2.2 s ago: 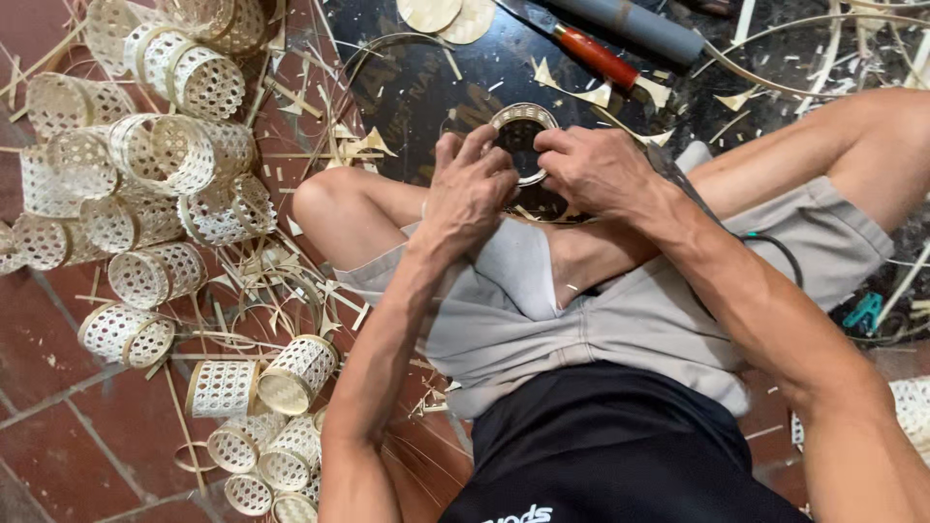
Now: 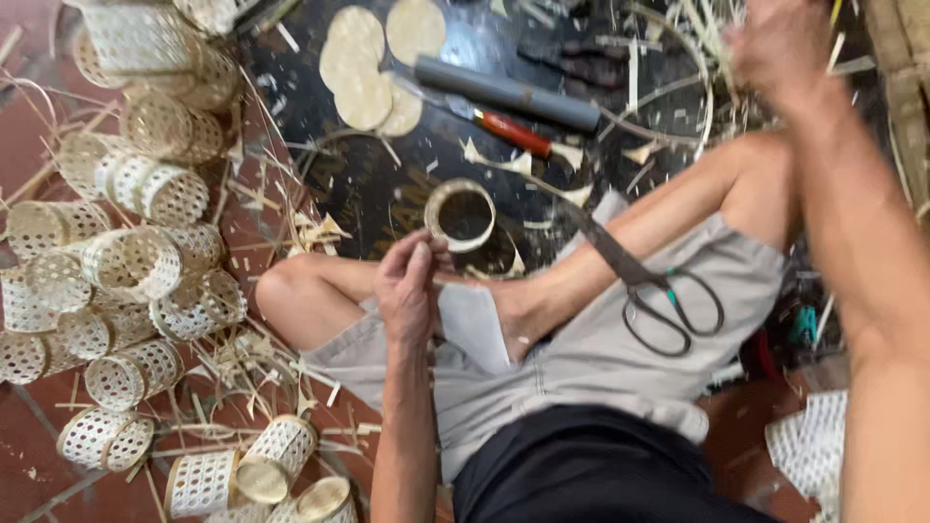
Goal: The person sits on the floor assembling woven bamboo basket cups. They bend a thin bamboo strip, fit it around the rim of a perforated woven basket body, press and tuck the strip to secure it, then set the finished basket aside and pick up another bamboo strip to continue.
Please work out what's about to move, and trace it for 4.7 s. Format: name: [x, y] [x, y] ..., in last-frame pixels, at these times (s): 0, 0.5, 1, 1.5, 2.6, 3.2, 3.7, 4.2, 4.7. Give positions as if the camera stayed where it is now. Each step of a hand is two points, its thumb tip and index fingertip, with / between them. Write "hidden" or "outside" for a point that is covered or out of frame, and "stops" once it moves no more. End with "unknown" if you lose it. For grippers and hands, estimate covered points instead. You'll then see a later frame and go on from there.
perforated woven bamboo basket cup: [459, 216] [459, 216] [459, 216] [459, 216] [459, 205] [466, 206] [458, 193] stops
thin bamboo rim strip: hidden [676, 98] [553, 200] [501, 270] [453, 178] [459, 177] [391, 216] [349, 308] [327, 284]
dark-handled cutting pliers: [578, 65] [578, 65] [578, 65] [578, 65] [578, 65] [578, 65] [578, 65] [578, 65] [570, 30]
left hand: [420, 250]/[426, 235] [436, 241]/[443, 226] [408, 246]/[419, 222] [448, 317]/[452, 306] [458, 267]/[462, 247] [460, 266]/[467, 244] [430, 332]/[424, 320] [405, 325]/[406, 309] [388, 274]/[395, 261]

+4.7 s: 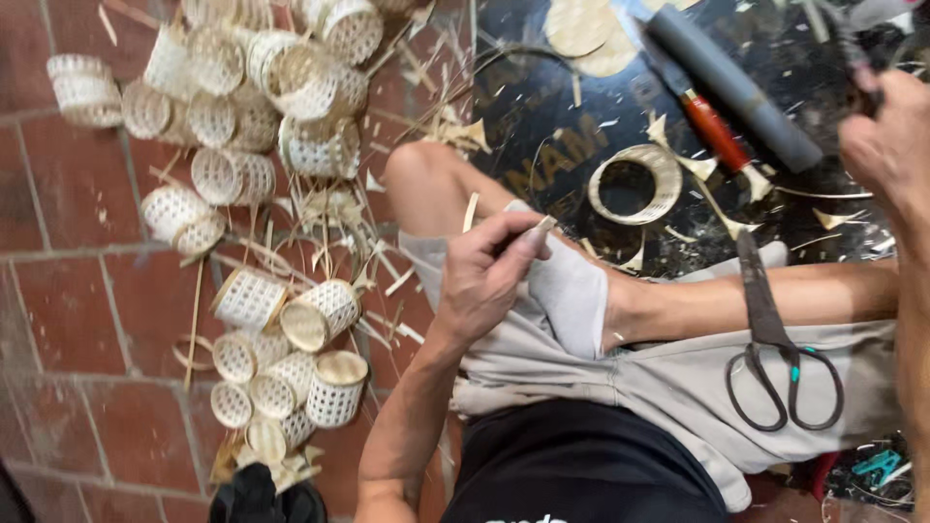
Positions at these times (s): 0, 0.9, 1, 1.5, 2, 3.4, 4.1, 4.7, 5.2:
thin bamboo rim strip: [472, 215] [456, 235] [454, 235] [450, 240] [474, 266] [462, 229] [455, 226] [456, 218] [623, 225]
dark-handled cutting pliers: [860, 76] [575, 280] [576, 285] [563, 300] [592, 296] [592, 295] [576, 293] [731, 160] [838, 69]
left hand: [537, 236]/[547, 226] [538, 267]/[538, 257] [538, 273]/[536, 264] [522, 282]/[521, 272] [486, 277]/[485, 270] [546, 275]/[541, 267] [526, 274]/[523, 267] [477, 276]/[485, 263] [441, 227]/[464, 227]
right hand: [843, 121]/[839, 125] [609, 310]/[610, 300] [606, 319]/[610, 313] [591, 329]/[594, 320] [613, 329]/[621, 331] [613, 330]/[609, 320] [602, 324]/[602, 317] [707, 265]/[704, 247] [846, 110]/[853, 91]

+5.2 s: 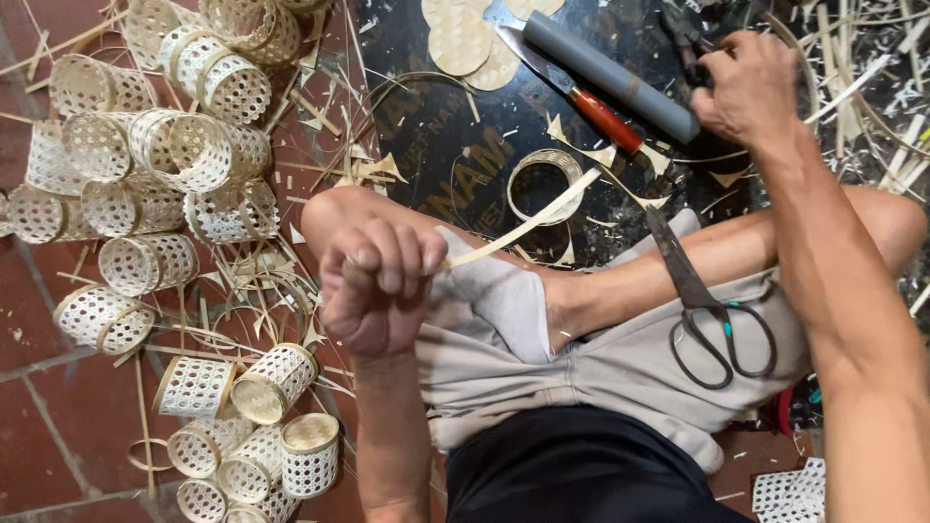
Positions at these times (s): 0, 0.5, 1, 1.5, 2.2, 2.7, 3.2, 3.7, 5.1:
perforated woven bamboo basket cup: [546, 186] [546, 186] [547, 192] [548, 189] [552, 194] [551, 195] [550, 201] stops
thin bamboo rim strip: [516, 232] [594, 242] [548, 165] [550, 158] [551, 162] [553, 163] [552, 169] stops
dark-handled cutting pliers: [689, 46] [711, 80] stops
left hand: [345, 274]/[368, 269] [463, 272]/[473, 266] [525, 260]/[532, 244] [526, 261]/[531, 243] [529, 248]/[532, 236] [546, 231]/[549, 224] [532, 242]/[539, 233] stops
right hand: [705, 80]/[706, 63] [704, 230]/[675, 219] [588, 251]/[575, 238] [564, 231]/[566, 223] [581, 233]/[572, 229] [583, 232]/[577, 223] [582, 233]/[582, 230] [560, 213]/[571, 200] [577, 191]/[581, 184]

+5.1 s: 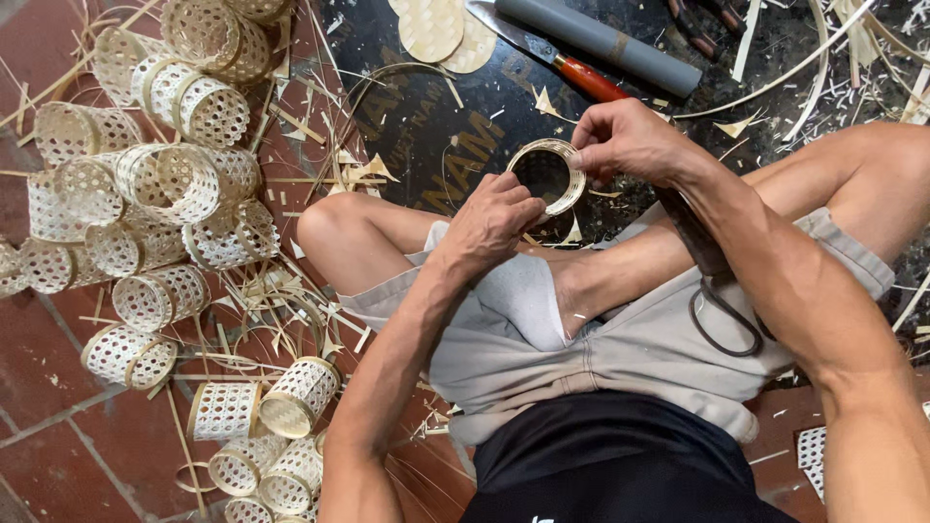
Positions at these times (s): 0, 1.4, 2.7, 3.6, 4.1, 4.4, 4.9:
perforated woven bamboo basket cup: [545, 177] [513, 240] [528, 307] [536, 313] [529, 298] [532, 282] [564, 286]
left hand: [536, 224]/[536, 216] [505, 301]/[516, 276] [508, 374]/[523, 351] [535, 369]/[538, 346] [513, 316]/[513, 288] [514, 304]/[527, 269] [546, 307]/[554, 279]
right hand: [571, 159]/[575, 151] [561, 282]/[531, 269] [584, 357]/[567, 337] [585, 357]/[574, 343] [560, 297]/[542, 267] [589, 279]/[557, 253] [631, 289]/[607, 269]

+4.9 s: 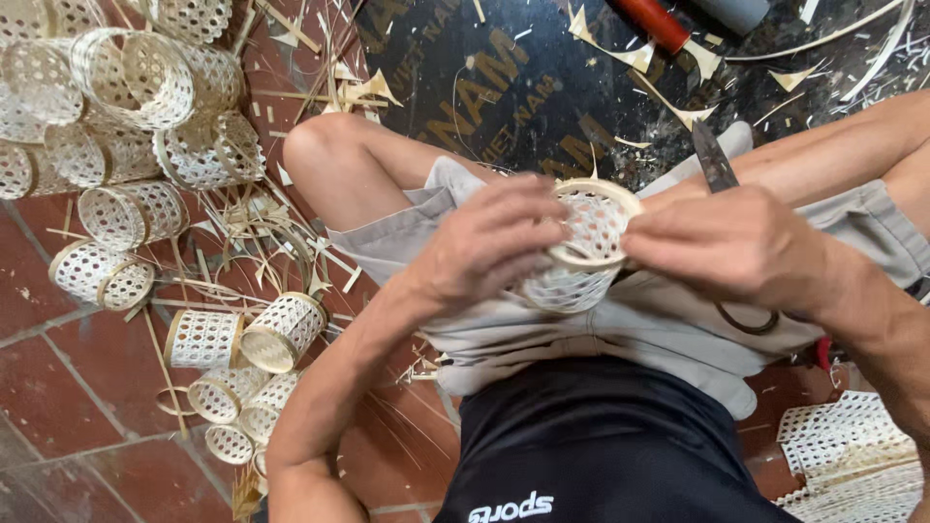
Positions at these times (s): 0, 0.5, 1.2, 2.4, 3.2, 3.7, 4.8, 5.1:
perforated woven bamboo basket cup: [578, 244] [591, 251] [590, 257] [586, 251] [618, 263] [626, 292] [613, 309] [611, 307]
left hand: [555, 264]/[570, 234] [589, 261]/[601, 231] [582, 263]/[586, 234] [564, 319]/[578, 288] [595, 320]/[601, 239] [633, 348]/[637, 251] [616, 367]/[616, 271] [636, 356]/[613, 279]
right hand: [651, 253]/[628, 229] [625, 241]/[628, 221] [621, 254]/[628, 236] [634, 330]/[619, 306] [607, 342]/[622, 317] [619, 342]/[625, 333] [595, 362]/[593, 350] [595, 343]/[590, 336]

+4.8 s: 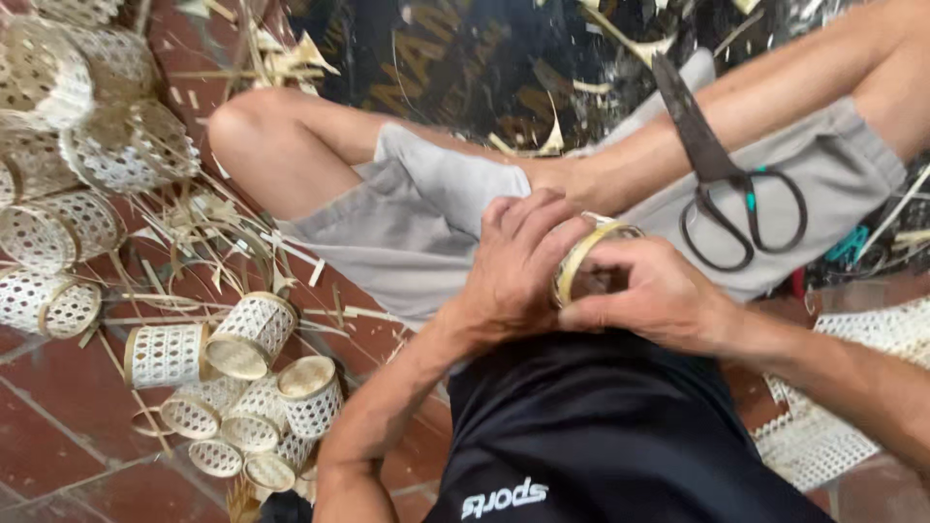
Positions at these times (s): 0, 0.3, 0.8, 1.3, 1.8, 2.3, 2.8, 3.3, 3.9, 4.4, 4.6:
perforated woven bamboo basket cup: [584, 259] [583, 257] [573, 267] [573, 269] [507, 192] [492, 212] [487, 226] [512, 253] [460, 223] [445, 187] [457, 173]
left hand: [594, 318]/[583, 218] [613, 304]/[580, 226] [564, 351]/[580, 220] [589, 338]/[583, 223] [527, 261]/[433, 171] [457, 250]/[441, 211] [462, 251]/[458, 231] [520, 314]/[498, 310] [410, 217]/[398, 182] [407, 198]/[387, 169] [432, 211]/[403, 158]
right hand: [572, 315]/[569, 303] [570, 296]/[565, 290] [568, 319]/[561, 308] [554, 304]/[555, 303] [563, 185]/[550, 149] [545, 196]/[519, 168] [513, 228]/[512, 214] [557, 303]/[557, 281] [473, 180]/[458, 164] [483, 167]/[466, 137] [498, 140]/[486, 121]

